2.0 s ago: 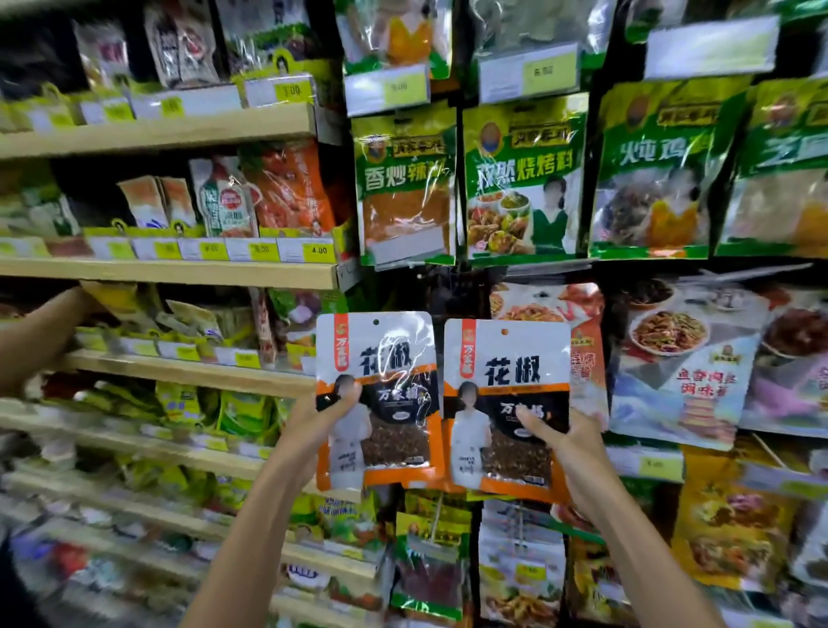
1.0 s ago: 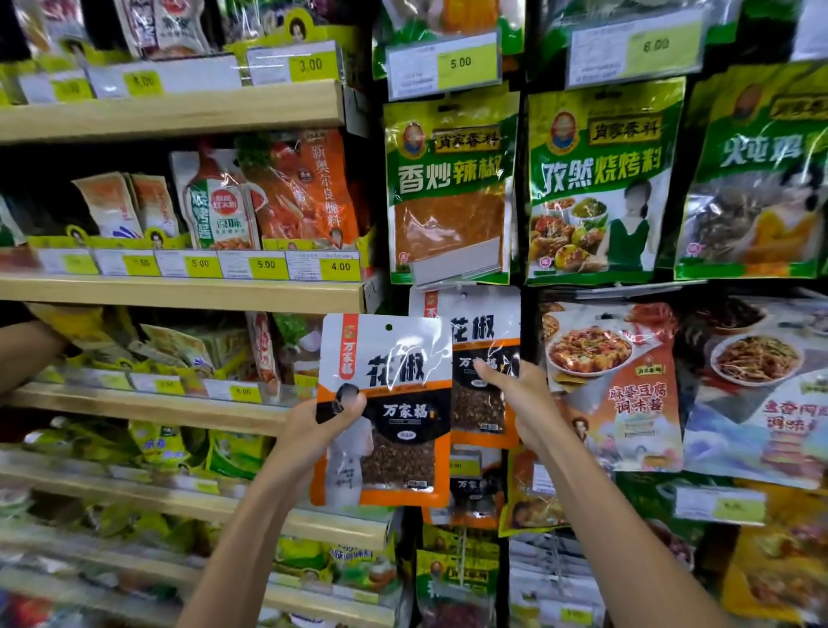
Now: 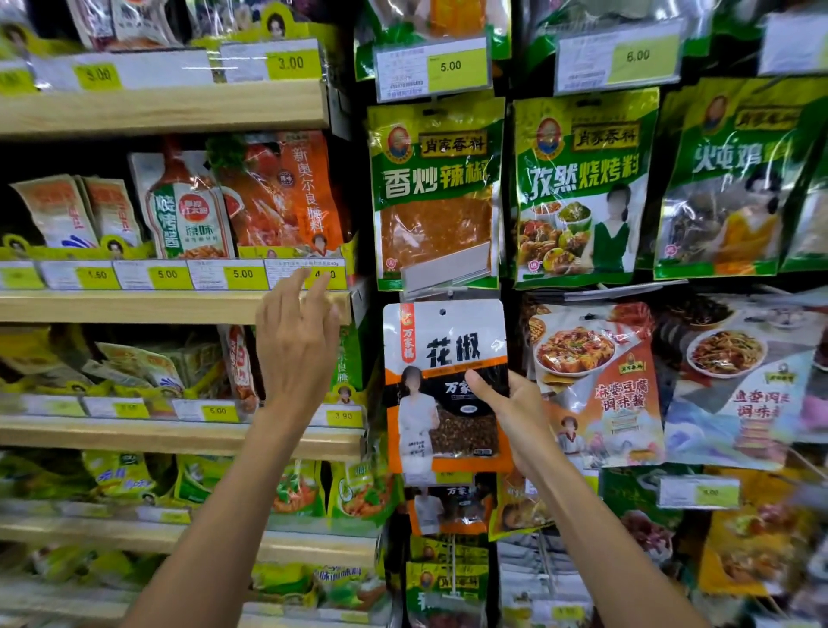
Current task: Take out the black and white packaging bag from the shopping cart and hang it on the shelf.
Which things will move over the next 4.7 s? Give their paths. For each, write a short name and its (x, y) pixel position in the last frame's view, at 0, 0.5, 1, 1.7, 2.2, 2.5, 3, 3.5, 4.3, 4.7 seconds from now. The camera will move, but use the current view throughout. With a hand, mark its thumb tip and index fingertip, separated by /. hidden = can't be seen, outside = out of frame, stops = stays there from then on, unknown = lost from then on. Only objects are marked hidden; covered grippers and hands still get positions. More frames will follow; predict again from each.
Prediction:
black and white peppercorn packet: (448, 386) (453, 372) (453, 368) (452, 335) (465, 333) stops
left hand: (327, 299)/(318, 278) (329, 310)/(325, 288) (337, 316)/(324, 288) (339, 318)/(325, 289) (573, 535)/(578, 533) outside outside outside outside outside
right hand: (464, 371)/(466, 361) (469, 358)/(469, 360) (469, 353)/(472, 358) (481, 351)/(500, 346) (722, 610)/(698, 614) outside unknown

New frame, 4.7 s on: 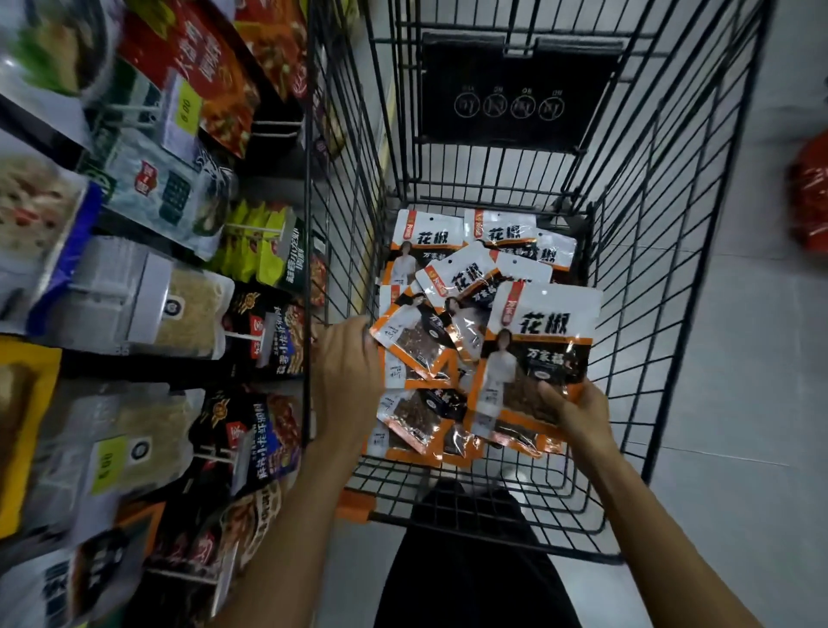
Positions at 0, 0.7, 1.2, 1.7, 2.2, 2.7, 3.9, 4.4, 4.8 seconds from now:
black and white peppercorn packet: (533, 363) (532, 368) (538, 370) (565, 474) hidden hidden hidden hidden hidden
black and white peppercorn packet: (417, 335) (421, 336) (420, 337) (341, 507) hidden hidden hidden hidden hidden
left hand: (365, 338)/(366, 321) (423, 335)/(391, 303) (417, 357)/(394, 333) (343, 489)/(313, 478) unknown
right hand: (538, 385)/(545, 378) (534, 386)/(542, 389) (542, 387)/(551, 398) (565, 481)/(578, 476) unknown

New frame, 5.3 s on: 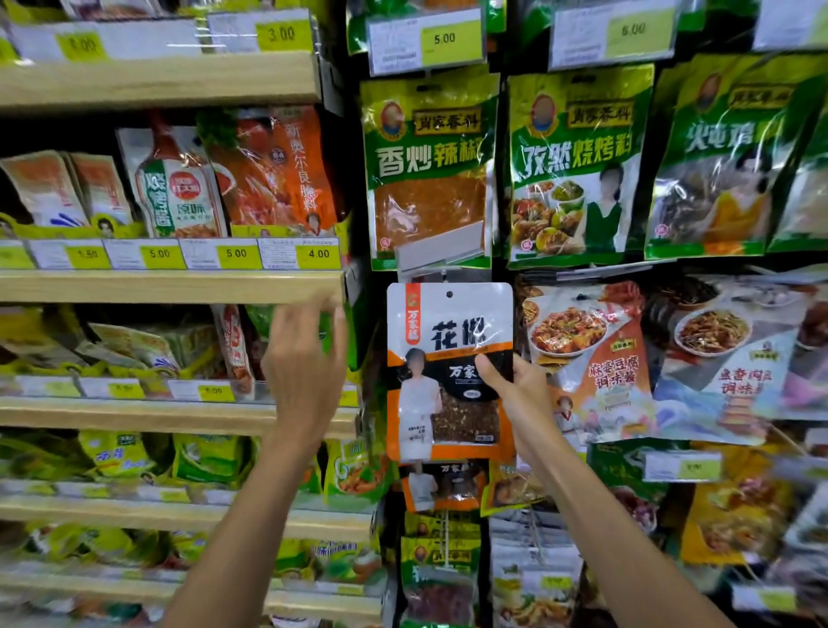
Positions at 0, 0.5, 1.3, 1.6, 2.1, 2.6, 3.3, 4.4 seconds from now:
black and white peppercorn packet: (450, 372) (447, 352) (445, 322) (451, 304) stops
left hand: (336, 307)/(328, 296) (327, 284)/(324, 268) (329, 296)/(326, 269) (457, 402)/(457, 389) outside outside outside outside
right hand: (475, 354)/(471, 353) (471, 336)/(468, 338) (476, 330)/(495, 328) (552, 421)/(545, 413) outside outside outside outside

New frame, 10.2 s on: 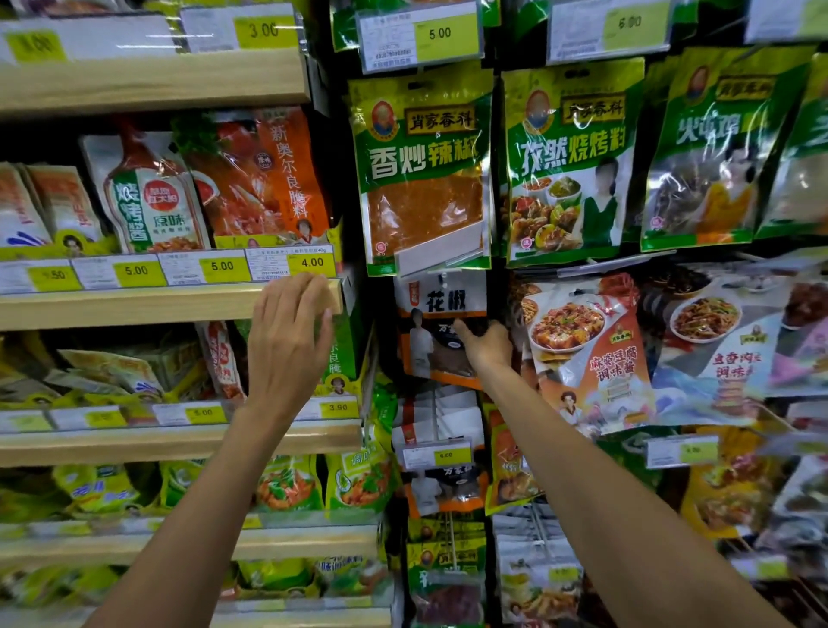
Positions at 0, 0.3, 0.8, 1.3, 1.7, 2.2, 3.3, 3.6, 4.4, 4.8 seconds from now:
black and white peppercorn packet: (442, 328) (441, 310) stops
left hand: (321, 304)/(313, 277) (431, 383)/(434, 363) outside outside outside outside outside outside outside outside/(782, 427)
right hand: (458, 321)/(475, 326) (522, 414)/(521, 401) outside outside outside outside outside outside outside outside

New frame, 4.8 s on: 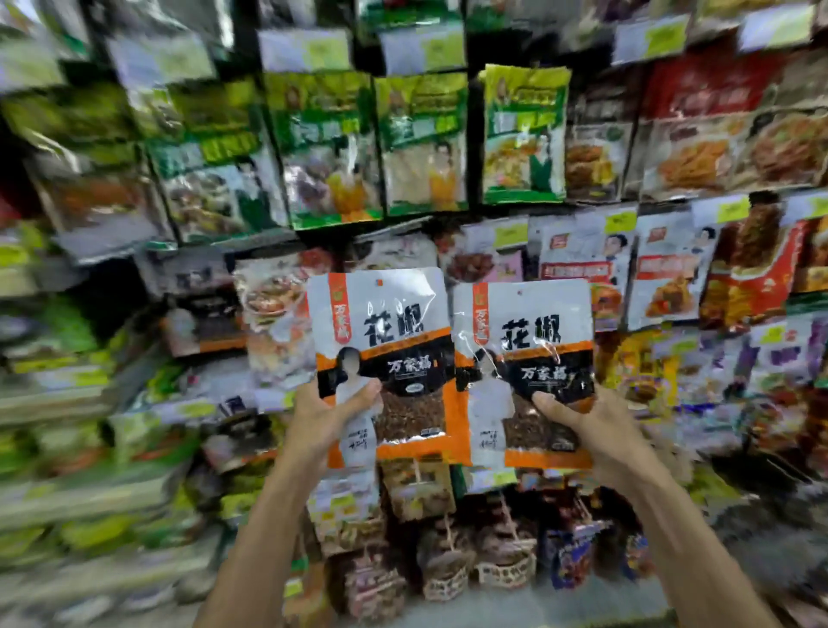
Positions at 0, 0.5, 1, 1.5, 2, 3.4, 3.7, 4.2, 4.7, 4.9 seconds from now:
black and white peppercorn packet: (523, 373) (210, 392) (191, 353) (175, 326) (193, 327) hidden hidden hidden hidden hidden
black and white peppercorn packet: (383, 365) outside outside (6, 347) (18, 349) (147, 343) (158, 328) (173, 319) (199, 307) (183, 302)
left hand: (380, 383)/(349, 351) outside outside outside (10, 368)/(9, 359) outside (6, 279)/(4, 267) (10, 278)/(7, 265) (11, 282)/(9, 265) (7, 291)/(0, 267)
right hand: (531, 397)/(536, 390) (171, 421)/(201, 402) (164, 366)/(185, 349) (153, 333)/(168, 318) (156, 334)/(191, 320) (167, 326)/(173, 320) (176, 314)/(182, 306) (191, 303)/(193, 306) (213, 294)/(236, 298) (204, 313)/(233, 302)

